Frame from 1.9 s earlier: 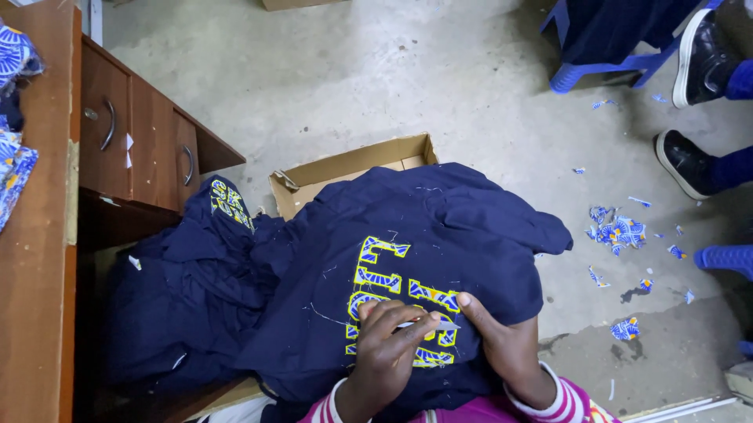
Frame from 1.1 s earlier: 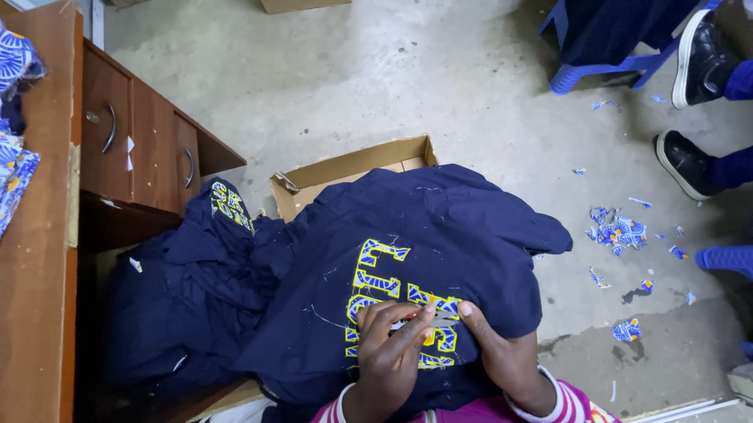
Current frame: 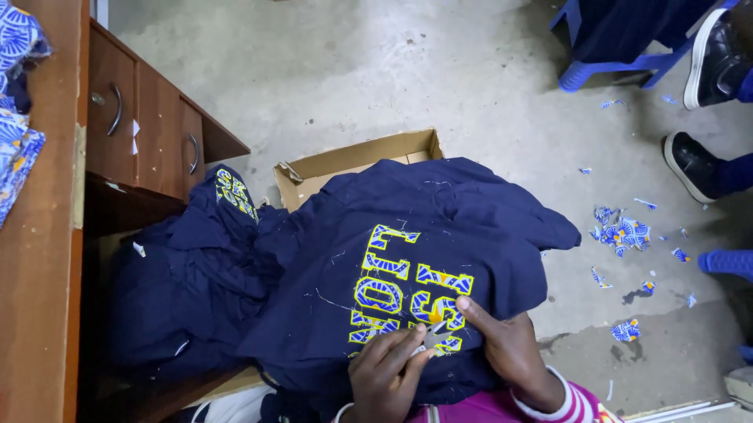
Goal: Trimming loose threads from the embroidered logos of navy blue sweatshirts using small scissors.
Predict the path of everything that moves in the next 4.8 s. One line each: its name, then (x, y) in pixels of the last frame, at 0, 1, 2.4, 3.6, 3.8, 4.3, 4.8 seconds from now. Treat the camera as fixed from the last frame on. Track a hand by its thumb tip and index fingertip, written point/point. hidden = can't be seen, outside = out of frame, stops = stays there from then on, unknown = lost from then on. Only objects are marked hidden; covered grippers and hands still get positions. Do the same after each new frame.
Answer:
small red-handled thread snips: (429, 340) (426, 319) (434, 310) (419, 331) (421, 335) (406, 343) (410, 332)
left hand: (430, 352)/(424, 330) (419, 326)/(428, 312) (424, 318)/(434, 302) (425, 337)/(412, 318) (422, 343)/(413, 330) (412, 349)/(398, 328) (412, 344)/(405, 327)
right hand: (464, 304)/(460, 284) (467, 302)/(461, 275) (466, 297)/(461, 277) (454, 318)/(447, 291) (449, 321)/(443, 299) (460, 335)/(451, 302) (456, 338)/(453, 304)

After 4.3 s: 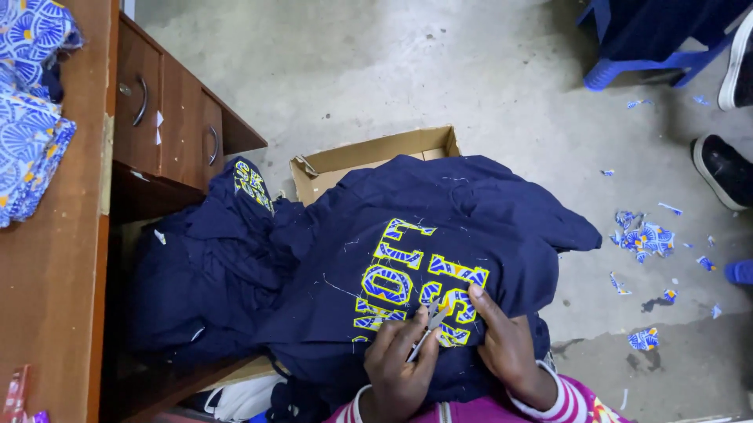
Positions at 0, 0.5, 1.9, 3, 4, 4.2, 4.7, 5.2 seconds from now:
small red-handled thread snips: (429, 324) (433, 314) (413, 323) (412, 314) (400, 290) (416, 328) stops
left hand: (434, 331)/(422, 309) (435, 326)/(429, 307) (423, 333)/(410, 309) (408, 326)/(412, 303) (405, 303)/(399, 283) (411, 337)/(412, 316) stops
right hand: (480, 323)/(472, 290) (476, 326)/(475, 292) (475, 328)/(478, 292) (472, 325)/(456, 299) (440, 338)/(439, 313) (451, 302)/(444, 278) (457, 305)/(447, 294) (462, 308)/(447, 291)

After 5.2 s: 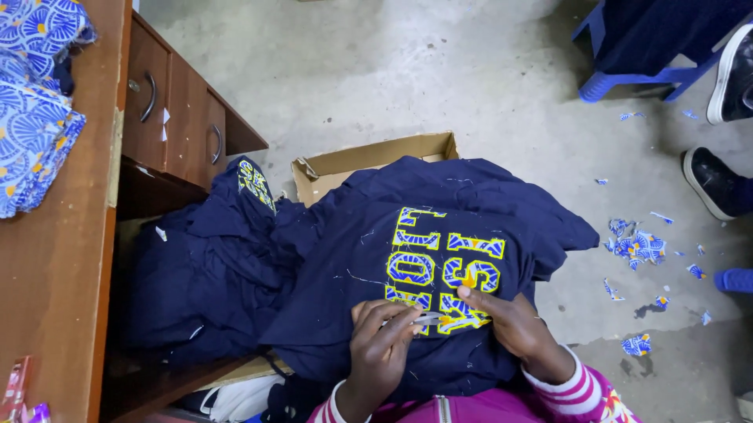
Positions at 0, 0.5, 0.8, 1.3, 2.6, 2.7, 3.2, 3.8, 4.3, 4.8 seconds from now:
small red-handled thread snips: (424, 320) (423, 320) (431, 320) (430, 320) (423, 321) (423, 318) (432, 319) (464, 323) stops
left hand: (420, 331)/(421, 311) (422, 331)/(423, 310) (428, 329)/(430, 311) (428, 326)/(429, 310) (422, 331)/(425, 314) (422, 329)/(425, 312) (433, 334)/(436, 315) (456, 329)/(469, 314) (458, 328)/(473, 312) (464, 337)/(473, 317)
right hand: (470, 305)/(455, 287) (463, 295)/(455, 278) (464, 296)/(453, 285) (465, 299)/(457, 284) (475, 307)/(460, 294) (473, 303)/(459, 293) (480, 299)/(459, 285) (494, 282)/(470, 281) (490, 282)/(469, 278) (491, 278)/(479, 279)

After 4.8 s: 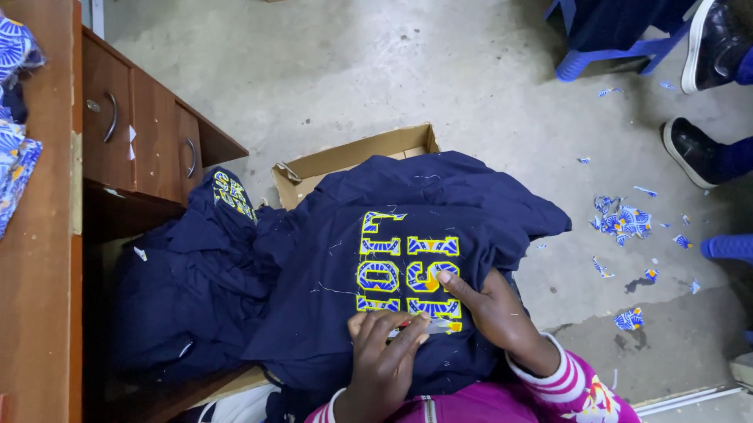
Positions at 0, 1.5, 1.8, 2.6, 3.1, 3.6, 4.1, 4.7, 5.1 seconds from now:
small red-handled thread snips: (426, 325) (439, 311) (431, 315) (436, 332) (434, 329) (390, 317) (343, 312) (369, 320) (367, 316)
navy sweatshirt with ISK LIONS logo: (398, 253) (400, 253) (401, 251) (397, 258) (393, 261) (394, 261) (400, 271) (400, 265) (401, 265)
left hand: (424, 339)/(428, 319) (441, 323)/(441, 297) (438, 325)/(427, 301) (443, 339)/(430, 319) (435, 338)/(426, 322) (394, 331)/(383, 313) (354, 323)/(345, 305) (373, 332)/(362, 309) (372, 328)/(366, 303)
right hand: (445, 278)/(436, 279) (479, 270)/(453, 262) (477, 277)/(459, 272) (463, 295)/(461, 278) (465, 288)/(450, 280) (463, 339)/(434, 308) (433, 315)/(410, 297) (431, 281)/(408, 285) (430, 312)/(427, 284)

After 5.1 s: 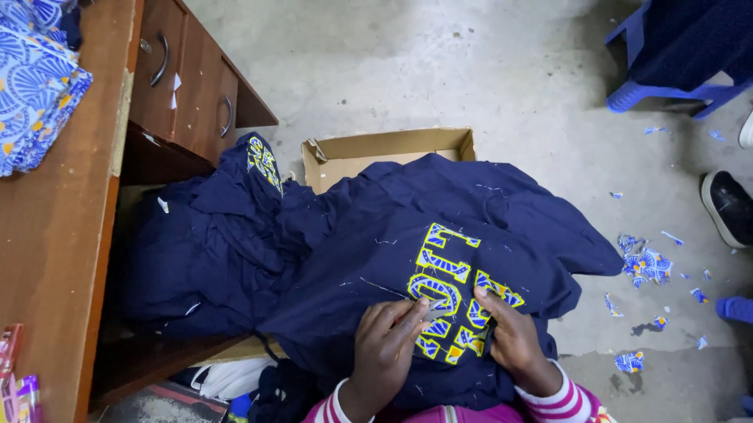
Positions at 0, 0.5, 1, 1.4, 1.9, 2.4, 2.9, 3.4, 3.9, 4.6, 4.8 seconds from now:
small red-handled thread snips: (425, 313) (432, 309) (434, 310) (434, 313) (362, 254) (414, 289) (388, 302) (395, 301) (405, 297) (397, 291) (399, 293)
navy sweatshirt with ISK LIONS logo: (454, 266) (457, 265) (456, 270) (459, 272) (457, 264) (453, 268) (457, 276) stops
left hand: (426, 325)/(428, 299) (430, 320)/(434, 302) (434, 321)/(433, 296) (435, 323)/(436, 300) (376, 260)/(375, 226) (412, 293)/(420, 264) (382, 315)/(387, 280) (405, 316)/(405, 287) (408, 313)/(414, 288) (403, 301)/(404, 281) (402, 301)/(408, 284)
right hand: (475, 320)/(479, 291) (486, 305)/(473, 289) (475, 324)/(466, 304) (470, 318)/(465, 302) (492, 301)/(468, 299) (466, 331)/(447, 296) (477, 341)/(458, 298) (490, 350)/(457, 293) (485, 348)/(467, 289) (487, 349)/(460, 309) (487, 357)/(485, 353)

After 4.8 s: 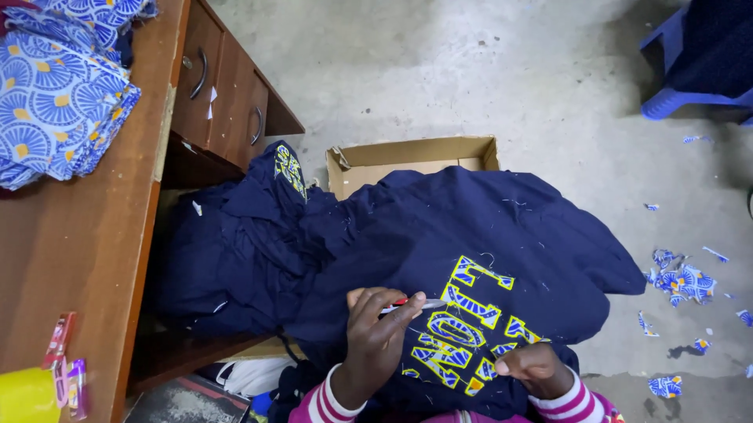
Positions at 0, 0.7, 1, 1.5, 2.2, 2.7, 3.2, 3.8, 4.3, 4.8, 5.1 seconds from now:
small red-handled thread snips: (415, 304) (428, 314) (416, 310) (423, 318) (427, 314) (425, 309) (429, 310) (431, 309) (432, 312) (444, 313) (433, 317)
left hand: (418, 312)/(425, 296) (428, 323)/(437, 304) (421, 321)/(426, 299) (425, 322)/(431, 306) (428, 326)/(435, 307) (429, 320)/(433, 301) (432, 320)/(436, 299) (434, 318)/(439, 299) (437, 328)/(443, 305) (437, 322)/(452, 309) (434, 331)/(444, 310)
right hand: (506, 374)/(503, 370) (502, 370)/(474, 325) (507, 369)/(495, 355) (496, 363)/(480, 341) (495, 361)/(480, 341) (492, 365)/(480, 354) (493, 364)/(481, 347) (493, 364)/(479, 350) (491, 345)/(482, 325) (496, 328)/(479, 314) (508, 320)/(491, 312)

